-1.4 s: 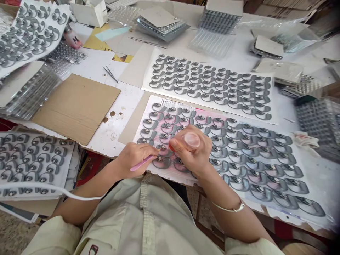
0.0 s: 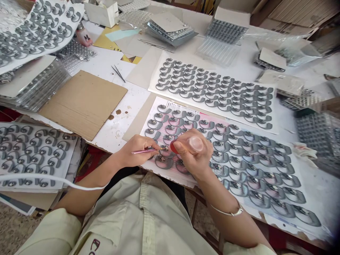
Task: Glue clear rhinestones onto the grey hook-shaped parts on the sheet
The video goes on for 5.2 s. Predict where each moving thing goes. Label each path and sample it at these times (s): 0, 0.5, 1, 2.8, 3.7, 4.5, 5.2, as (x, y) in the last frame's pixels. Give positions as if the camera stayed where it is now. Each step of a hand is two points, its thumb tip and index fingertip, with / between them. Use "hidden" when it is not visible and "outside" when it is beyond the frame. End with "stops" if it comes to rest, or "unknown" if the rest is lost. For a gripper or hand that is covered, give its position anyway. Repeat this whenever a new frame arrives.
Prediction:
squeeze bottle of red glue: (189, 145) (223, 132) (224, 117) hidden (230, 127) (242, 120) outside
pink tweezers: (145, 151) (146, 143) (158, 128) (152, 110) (154, 151) (152, 125) (153, 117)
left hand: (157, 152)/(160, 151) (159, 147)/(160, 148) (171, 130)/(177, 128) (164, 110)/(163, 107) (164, 141)/(168, 142) (166, 127)/(167, 125) (166, 121)/(170, 119)
right hand: (174, 140)/(178, 145) (237, 122)/(218, 132) (227, 109)/(219, 119) unknown

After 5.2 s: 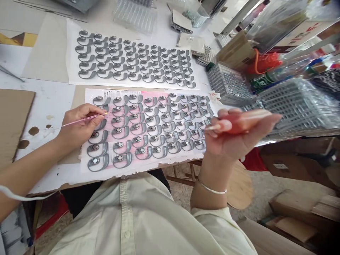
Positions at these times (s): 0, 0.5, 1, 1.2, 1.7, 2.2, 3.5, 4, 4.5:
squeeze bottle of red glue: (242, 123) (236, 181) (205, 187) (199, 187) (186, 186) (184, 182) (260, 162) (130, 80) (125, 77)
pink tweezers: (84, 120) (105, 171) (147, 182) (149, 182) (149, 174) (157, 187) (100, 159) (71, 113) (93, 129)
left hand: (104, 117)/(107, 114) (123, 161)/(133, 163) (143, 172)/(140, 169) (139, 170)/(137, 175) (138, 168)/(138, 171) (152, 178)/(154, 167) (115, 158)/(119, 152) (91, 110)/(101, 108) (105, 122)/(107, 114)
right hand: (275, 114)/(228, 120) (256, 180)/(227, 172) (208, 195)/(194, 183) (197, 198)/(188, 186) (177, 199)/(178, 187) (174, 194)/(176, 183) (301, 172)/(258, 168) (130, 52)/(128, 80) (120, 61)/(130, 77)

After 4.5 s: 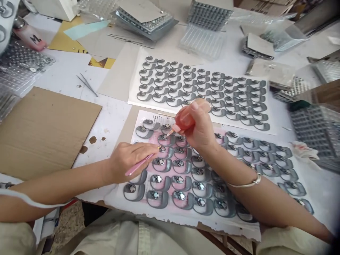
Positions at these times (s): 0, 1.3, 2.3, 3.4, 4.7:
squeeze bottle of red glue: (189, 115) (184, 144) (178, 148) (182, 151) (196, 158)
pink tweezers: (141, 163) (144, 203) (143, 210) stops
left hand: (154, 157)/(160, 153) (153, 184)/(158, 177) (153, 190)/(156, 181) (152, 188)/(155, 181) (150, 186)/(153, 183)
right hand: (192, 102)/(192, 114) (177, 143)/(176, 145) (166, 147)/(170, 153) (166, 150)/(170, 152) (189, 157)/(192, 153)

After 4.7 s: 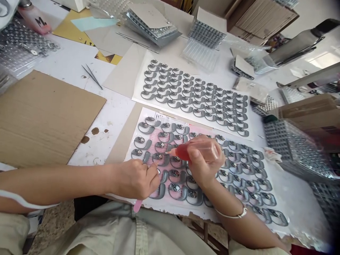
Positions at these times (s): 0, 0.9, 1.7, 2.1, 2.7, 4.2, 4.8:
squeeze bottle of red glue: (197, 151) (191, 154) (192, 159) (192, 162) (191, 168) (192, 168) (193, 165)
pink tweezers: (142, 198) (142, 198) (142, 199) (142, 198) (141, 197) (140, 188) (137, 161)
left hand: (152, 177)/(154, 175) (153, 178)/(153, 175) (154, 178)/(153, 176) (155, 176)/(153, 175) (154, 176)/(153, 173) (154, 171)/(152, 170) (152, 153)/(154, 153)
right hand: (191, 149)/(193, 147) (182, 151)/(188, 147) (179, 157)/(190, 152) (178, 161)/(194, 153) (175, 165)/(185, 165) (180, 166)/(190, 159) (182, 164)/(189, 157)

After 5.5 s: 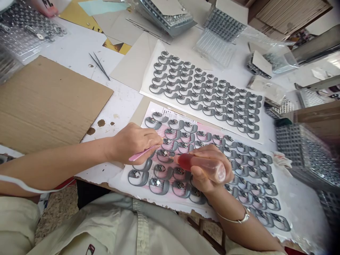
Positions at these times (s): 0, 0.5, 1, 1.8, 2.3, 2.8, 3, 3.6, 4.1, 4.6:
squeeze bottle of red glue: (202, 166) (198, 169) (198, 170) (240, 148) (275, 143) (332, 134) outside (209, 120) (203, 125) (201, 126)
pink tweezers: (143, 152) (144, 151) (144, 152) (146, 141) (165, 146) (161, 132) (168, 121) (159, 170) (156, 172) (155, 173)
left hand: (158, 145)/(157, 146) (157, 144)/(158, 146) (158, 147)/(159, 148) (162, 143)/(160, 149) (166, 154)/(153, 149) (182, 133)/(173, 135) (185, 124)/(181, 127) (170, 155)/(173, 153) (170, 151)/(170, 152) (170, 153)/(169, 153)
right hand: (191, 166)/(202, 160) (185, 169)/(198, 162) (185, 170)/(196, 161) (255, 142)/(236, 151) unknown

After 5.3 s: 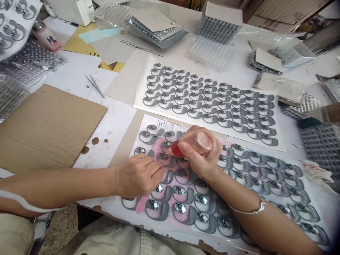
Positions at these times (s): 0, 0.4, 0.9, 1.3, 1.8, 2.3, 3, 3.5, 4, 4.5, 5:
squeeze bottle of red glue: (192, 145) (192, 148) (198, 150) (194, 149) (193, 152) (195, 154) (195, 157) stops
pink tweezers: (146, 195) (146, 195) (146, 195) (146, 196) (145, 196) (145, 195) (145, 192) (144, 174) (143, 159) (144, 154) (143, 153)
right hand: (179, 143)/(184, 144) (178, 145)/(185, 145) (182, 147)/(189, 144) (180, 145)/(187, 145) (178, 149)/(187, 146) (179, 149)/(185, 149) (179, 153)/(184, 151) (179, 154)/(183, 154) stops

